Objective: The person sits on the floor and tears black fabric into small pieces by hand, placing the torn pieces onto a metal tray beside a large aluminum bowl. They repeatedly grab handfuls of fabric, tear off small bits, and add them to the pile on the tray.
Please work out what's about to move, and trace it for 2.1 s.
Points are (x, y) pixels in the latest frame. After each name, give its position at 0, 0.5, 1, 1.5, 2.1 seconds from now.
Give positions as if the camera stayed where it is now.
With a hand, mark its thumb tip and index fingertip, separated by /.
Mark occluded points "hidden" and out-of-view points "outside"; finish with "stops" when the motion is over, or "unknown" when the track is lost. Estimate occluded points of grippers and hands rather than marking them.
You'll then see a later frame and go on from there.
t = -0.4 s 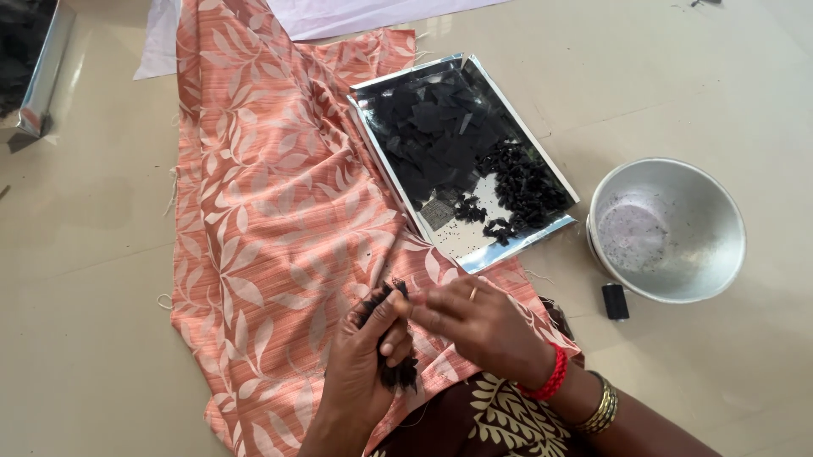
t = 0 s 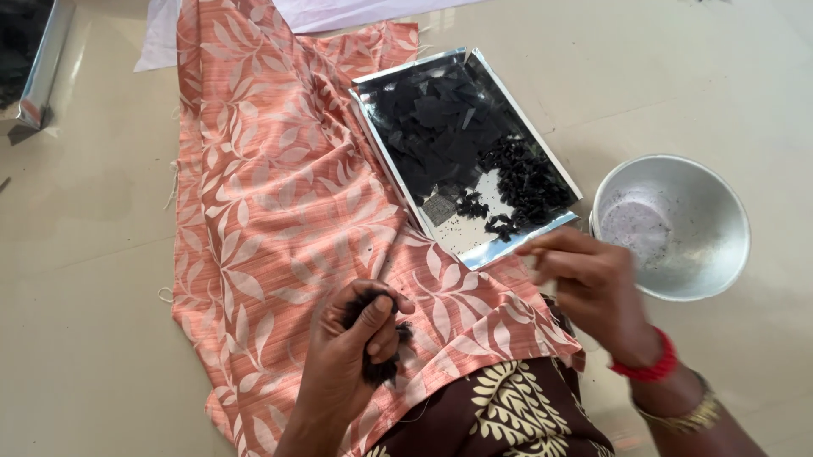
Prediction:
bunch of black fabric: (379, 336) (385, 342) (382, 344) (380, 343) (362, 337)
left hand: (381, 299)/(386, 302) (396, 308)/(407, 320) (393, 310)/(399, 311) (382, 303)/(390, 307) (385, 311)/(382, 309)
right hand: (560, 264)/(541, 275) (481, 275)/(465, 254) (446, 329)/(434, 334) (427, 314)/(387, 293) (558, 291)/(560, 302)

